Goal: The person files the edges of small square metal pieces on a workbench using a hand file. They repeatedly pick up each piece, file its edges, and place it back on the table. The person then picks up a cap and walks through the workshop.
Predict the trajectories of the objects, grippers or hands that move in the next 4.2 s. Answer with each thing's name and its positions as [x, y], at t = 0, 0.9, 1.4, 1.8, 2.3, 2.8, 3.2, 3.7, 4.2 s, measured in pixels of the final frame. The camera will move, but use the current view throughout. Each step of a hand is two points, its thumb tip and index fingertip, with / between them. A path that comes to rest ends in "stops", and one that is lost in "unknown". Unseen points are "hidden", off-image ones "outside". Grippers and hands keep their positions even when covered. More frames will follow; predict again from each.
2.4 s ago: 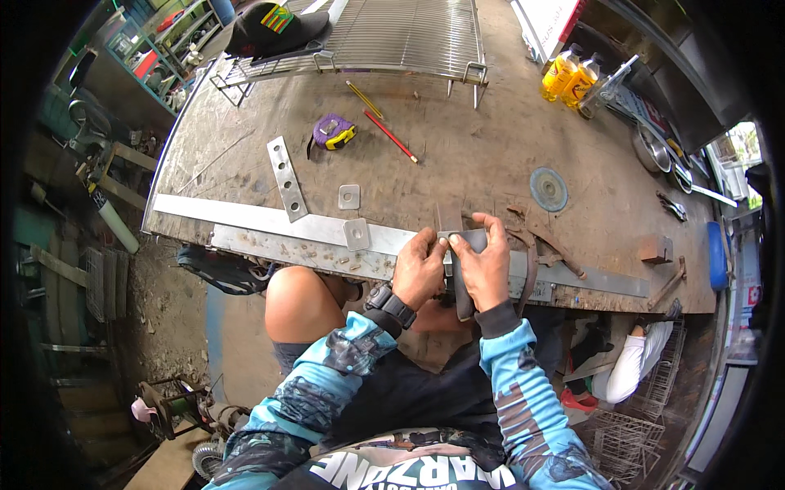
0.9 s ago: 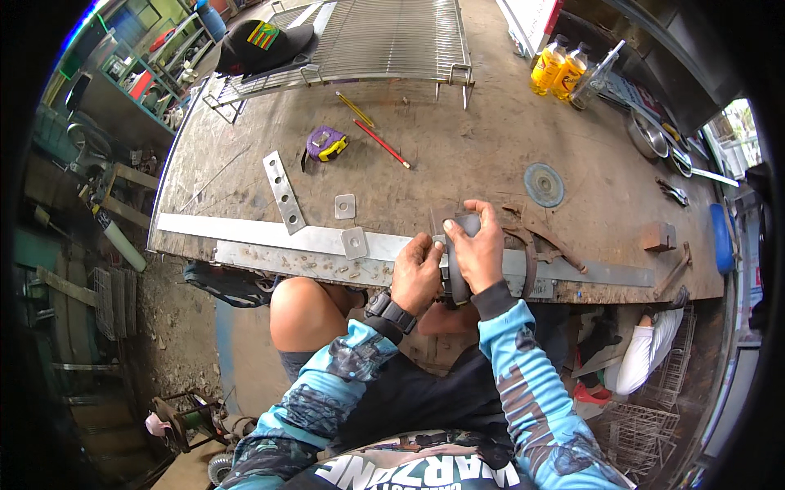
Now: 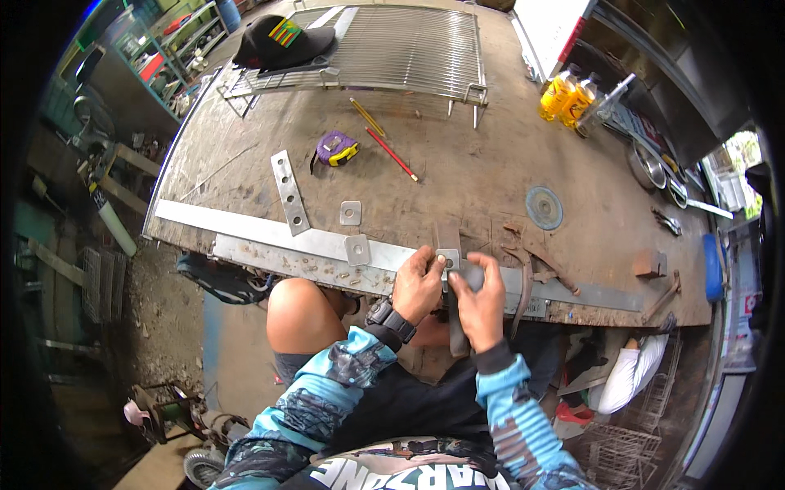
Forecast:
dark flat abrasive file strip: [460, 312] [460, 282] [456, 292] [522, 346] [509, 363] [515, 362] [514, 372] [529, 314] [500, 314]
left hand: [442, 255]/[437, 268] [443, 256]/[438, 270] [438, 250]/[435, 265] [418, 241]/[426, 256] [432, 254]/[425, 255] [441, 249]/[450, 244] [415, 256]/[416, 242] [436, 335]/[426, 324] [435, 346]/[427, 333]
right hand: [452, 278]/[469, 259] [454, 246]/[471, 231] [448, 256]/[465, 240] [534, 306]/[530, 297] [518, 324]/[512, 313] [525, 328]/[519, 320] [524, 333]/[517, 327] [538, 269]/[530, 255] [500, 273]/[488, 261]

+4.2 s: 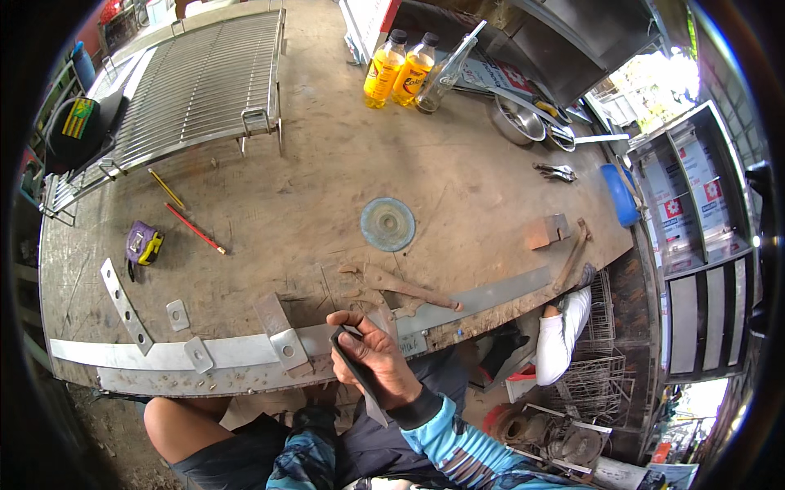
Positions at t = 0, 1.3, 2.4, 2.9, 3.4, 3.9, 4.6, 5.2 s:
dark flat abrasive file strip: [362, 377] [349, 372] [325, 360] [326, 364] [311, 347] [299, 372] [294, 364] [307, 382]
small square metal piece with hole: [288, 349] [288, 349] [284, 335] [286, 341] [280, 343] [277, 339] [273, 336] [279, 338]
left hand: [340, 380]/[327, 370] [364, 420]/[363, 413] [289, 338]/[276, 316] [292, 345]/[274, 319] [291, 350]/[273, 323] [275, 350]/[261, 322] stops
right hand: [342, 336]/[328, 319] [325, 336]/[330, 312] [299, 326]/[315, 309] [300, 330]/[313, 314] [285, 311]/[298, 295] [277, 319]/[293, 301] [272, 312]/[289, 296] [283, 334]/[296, 316]

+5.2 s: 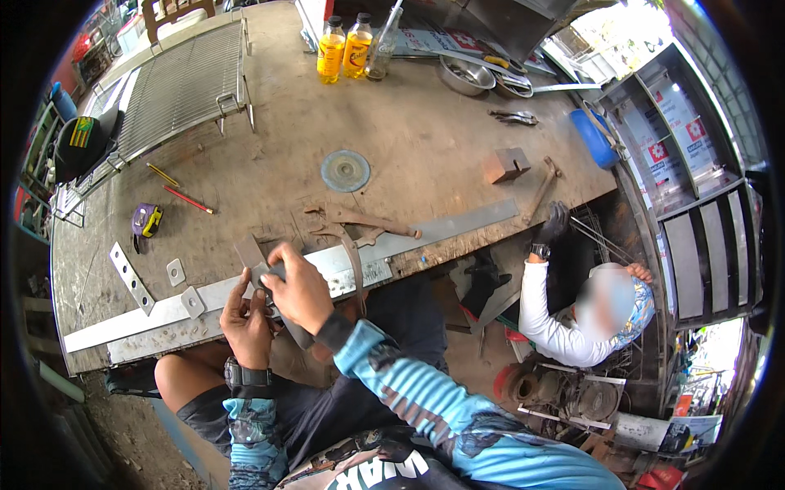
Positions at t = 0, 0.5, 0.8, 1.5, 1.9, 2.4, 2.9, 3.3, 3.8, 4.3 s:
dark flat abrasive file strip: [290, 321] [288, 291] [304, 311] [305, 312] [302, 308] [286, 295] [302, 318] [301, 315] [286, 292] [294, 314]
right hand: [266, 276]/[277, 260] [265, 252]/[276, 239] [277, 275]/[288, 260] [283, 278]/[293, 263] [277, 270]/[287, 256] [269, 264]/[281, 251] [282, 285]/[293, 273] [279, 282]/[291, 270] [267, 254]/[278, 243] [272, 277]/[283, 262]

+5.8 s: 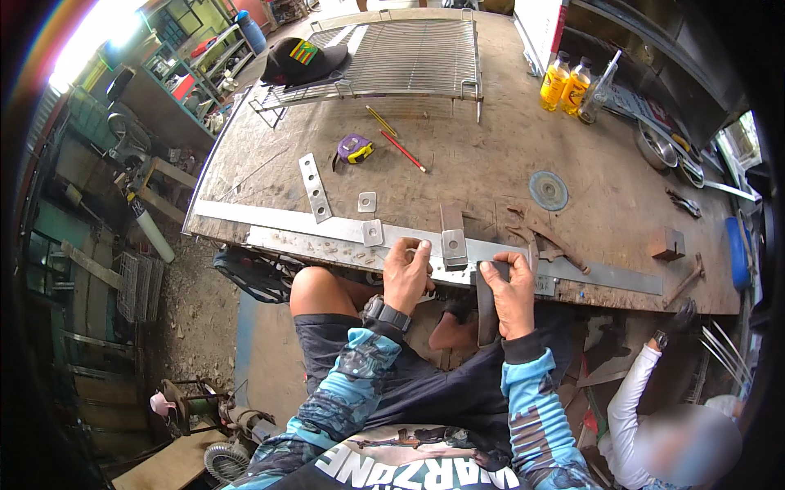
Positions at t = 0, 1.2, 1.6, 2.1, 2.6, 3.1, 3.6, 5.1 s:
dark flat abrasive file strip: [487, 306] [463, 285] [463, 281] [460, 266] [463, 293] [464, 274] [464, 272] [462, 287]
left hand: [427, 241]/[426, 249] [449, 243]/[441, 254] [449, 245]/[441, 257] [446, 245]/[439, 257] [443, 244]/[437, 259] [446, 246]/[439, 258] stops
right hand: [483, 265]/[493, 259] [464, 252]/[478, 248] [463, 248]/[477, 246] [459, 227]/[473, 227] [457, 257]/[471, 253] [459, 235]/[473, 233] [459, 236]/[474, 232] [462, 248]/[476, 244]

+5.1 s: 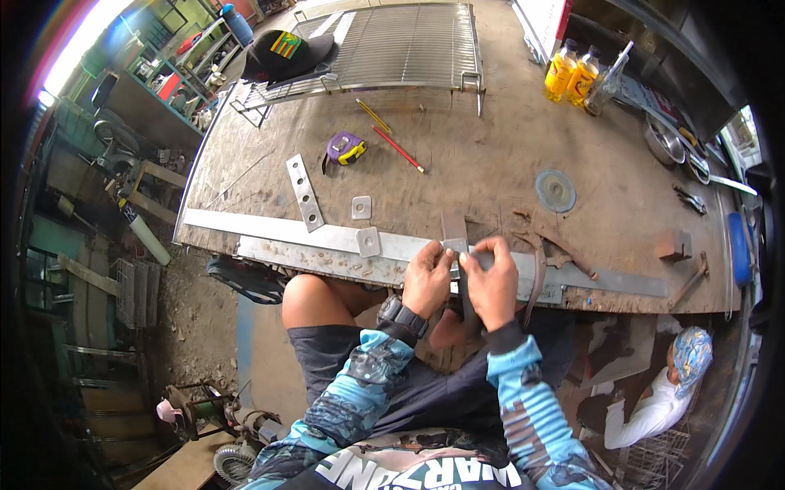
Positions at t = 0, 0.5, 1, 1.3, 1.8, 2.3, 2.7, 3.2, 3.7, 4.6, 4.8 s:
dark flat abrasive file strip: [466, 298] [465, 271] [464, 300] [464, 275] [468, 303] [462, 274] [463, 281] [465, 304] [465, 275] [465, 295] [468, 283]
right hand: [465, 256]/[480, 252] [463, 233]/[480, 229] [464, 259]/[479, 254] [463, 232]/[478, 229] [465, 266]/[481, 260] [460, 233]/[476, 229] [461, 236]/[477, 231] [463, 264]/[479, 259] [463, 237]/[479, 233] [461, 255]/[476, 249] [463, 241]/[479, 234]

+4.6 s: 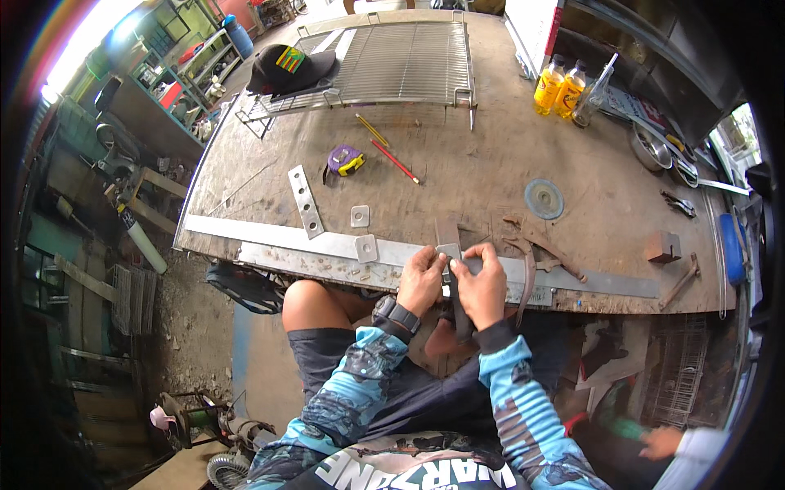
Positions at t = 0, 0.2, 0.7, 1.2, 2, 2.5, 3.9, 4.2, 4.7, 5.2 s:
dark flat abrasive file strip: [459, 300] [462, 288] [500, 339] [471, 295] [570, 305] [571, 249] stops
small square metal piece with hole: [448, 255] [446, 252] [448, 255] [451, 249] hidden hidden [306, 320] [276, 309] [240, 331] hidden
small square metal piece with hole: [367, 249] [367, 249] [367, 249] [367, 249] [367, 249] [371, 242] [280, 311] [239, 297] [211, 320] hidden
small square metal piece with hole: [359, 217] [359, 217] [359, 217] [359, 217] [359, 217] [359, 217] [382, 227] [280, 273] [241, 329] hidden
left hand: [444, 254]/[443, 267] [446, 251]/[446, 263] [408, 259]/[415, 270] [450, 250]/[436, 246] [376, 243]/[357, 228] [368, 245]/[349, 226] [305, 313]/[318, 307] [264, 292]/[288, 290] [246, 320]/[251, 320] [247, 348]/[257, 350]
right hand: [455, 261]/[469, 256] [457, 247]/[472, 241] [497, 305]/[506, 299] [461, 257]/[476, 245] [559, 301]/[565, 294] [579, 222]/[597, 199] [383, 231]/[390, 216] [282, 264]/[287, 256] [411, 176]/[417, 166] [415, 181]/[414, 168]

